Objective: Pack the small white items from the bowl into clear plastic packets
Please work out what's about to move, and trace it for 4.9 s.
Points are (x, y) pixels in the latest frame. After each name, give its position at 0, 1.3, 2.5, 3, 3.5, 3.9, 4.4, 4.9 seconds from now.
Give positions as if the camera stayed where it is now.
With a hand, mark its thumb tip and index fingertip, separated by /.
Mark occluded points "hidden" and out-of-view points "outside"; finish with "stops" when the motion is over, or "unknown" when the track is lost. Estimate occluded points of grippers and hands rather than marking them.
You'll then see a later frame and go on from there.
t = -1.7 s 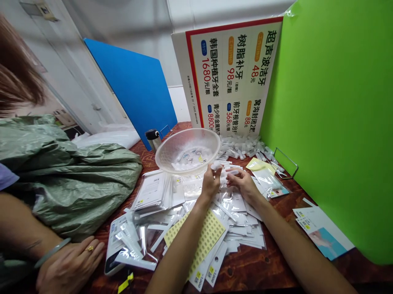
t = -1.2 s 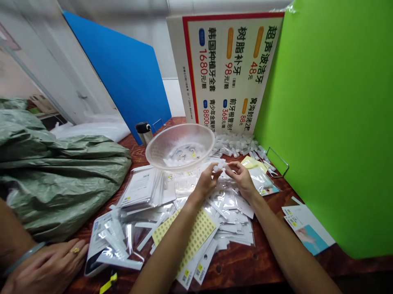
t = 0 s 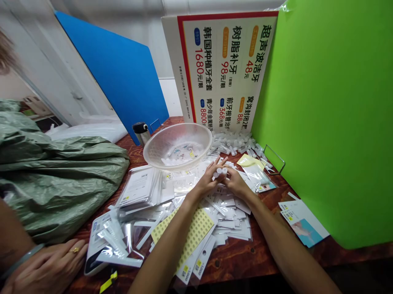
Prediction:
bunch of small white tubes: (221, 171) (243, 162) (250, 161) (247, 160) (241, 164) (239, 164) (238, 164) (235, 166)
clear plastic packet with printed card: hidden hidden (229, 162) (216, 172) (216, 178) (223, 172) (223, 175) (225, 177)
left hand: (225, 176)/(229, 171) (220, 170)/(224, 159) (210, 160)/(219, 166) (215, 166)/(211, 173) (213, 165)/(212, 170) (214, 170)/(223, 166) (216, 172)/(225, 169) (220, 176)/(227, 170)
right hand: (216, 176)/(215, 172) (236, 164)/(237, 164) (239, 158)/(238, 157) (238, 159)/(236, 158) (240, 163)/(234, 156) (238, 167)/(231, 159) (237, 167)/(230, 162) (238, 175)/(228, 167)

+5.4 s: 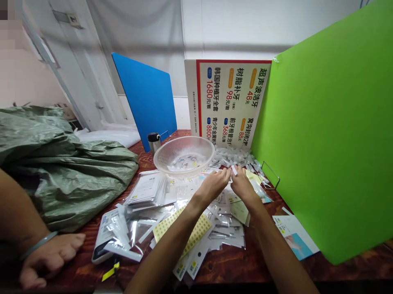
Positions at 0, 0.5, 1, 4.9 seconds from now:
clear plastic packet with printed card: (228, 183) (242, 180) outside outside
left hand: (221, 178)/(231, 171) (234, 187)/(245, 177) outside/(254, 271) unknown
right hand: (236, 179)/(227, 173) (239, 183)/(243, 162) outside/(245, 281) outside

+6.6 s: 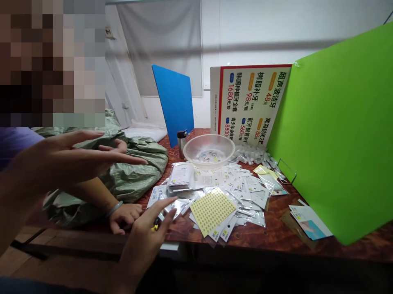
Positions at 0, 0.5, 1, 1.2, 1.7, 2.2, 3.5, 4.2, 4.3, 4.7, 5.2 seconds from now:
clear plastic packet with printed card: hidden hidden (279, 251) (236, 186) (227, 178) (225, 171) (227, 184) (228, 185) (228, 187) (227, 187) (260, 167)

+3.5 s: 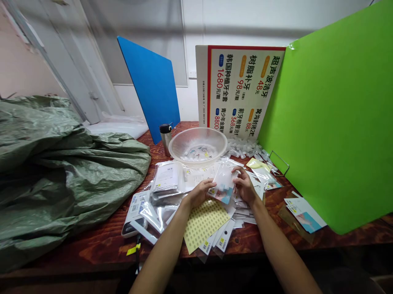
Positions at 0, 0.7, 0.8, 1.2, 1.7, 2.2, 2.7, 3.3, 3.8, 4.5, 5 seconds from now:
clear plastic packet with printed card: (222, 184) (224, 186) (224, 187) (223, 188) (257, 161) (263, 170) (266, 172) (270, 174) stops
bunch of small white tubes: hidden hidden hidden hidden hidden hidden hidden hidden hidden (212, 177) (229, 157)
left hand: (218, 185)/(221, 183) (218, 186)/(220, 184) (219, 186)/(220, 185) (219, 186)/(220, 184) (218, 182)/(224, 177) (217, 181)/(223, 179) (217, 181)/(223, 179) (216, 178)/(221, 178) (214, 176)/(221, 177) (215, 179)/(216, 175) (216, 182)/(220, 171)
right hand: (233, 179)/(233, 172) (234, 174)/(232, 177) (234, 173)/(230, 174) (233, 174)/(226, 175) (270, 155)/(270, 156) (264, 155)/(268, 156) (261, 178)/(268, 169) (259, 155)/(259, 156) (256, 156)/(255, 155) (216, 177)/(213, 180) (223, 154)/(223, 156)

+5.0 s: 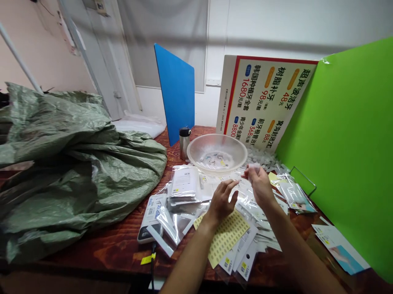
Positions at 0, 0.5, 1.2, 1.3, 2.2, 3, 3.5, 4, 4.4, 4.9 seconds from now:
bunch of small white tubes: (254, 169) (247, 163) (239, 155) (248, 173) (243, 188) (262, 192) (262, 189) (295, 183) (256, 187) (256, 189)
clear plastic packet with printed card: hidden hidden hidden hidden hidden hidden (260, 207) (267, 161) (227, 180) (236, 207)
left hand: (238, 194)/(242, 183) (232, 191)/(237, 185) (231, 187)/(234, 182) (234, 188)/(233, 178) (241, 195)/(239, 196) (242, 203)/(241, 198) (241, 202)/(240, 197) (238, 189)/(239, 190) (230, 181)/(229, 181) (242, 206)/(241, 205)

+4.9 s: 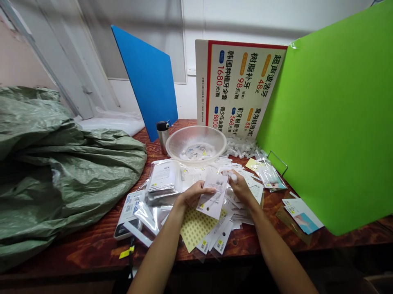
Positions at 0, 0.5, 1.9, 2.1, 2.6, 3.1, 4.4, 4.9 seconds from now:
clear plastic packet with printed card: (212, 194) (213, 200) (211, 176) (216, 175) (215, 184) (208, 190) (205, 211) (213, 202)
left hand: (217, 193)/(218, 191) (217, 197)/(217, 197) (207, 179)/(216, 172) (212, 181)/(217, 179) (222, 181)/(219, 178) (215, 185)/(216, 183) (219, 197)/(219, 195) (224, 187)/(224, 181)
right hand: (225, 176)/(224, 177) (225, 177)/(223, 174) (234, 178)/(221, 170) (235, 175)/(223, 164) (240, 175)/(228, 163) (231, 179)/(218, 170) (216, 189)/(206, 180) (230, 180)/(221, 165)

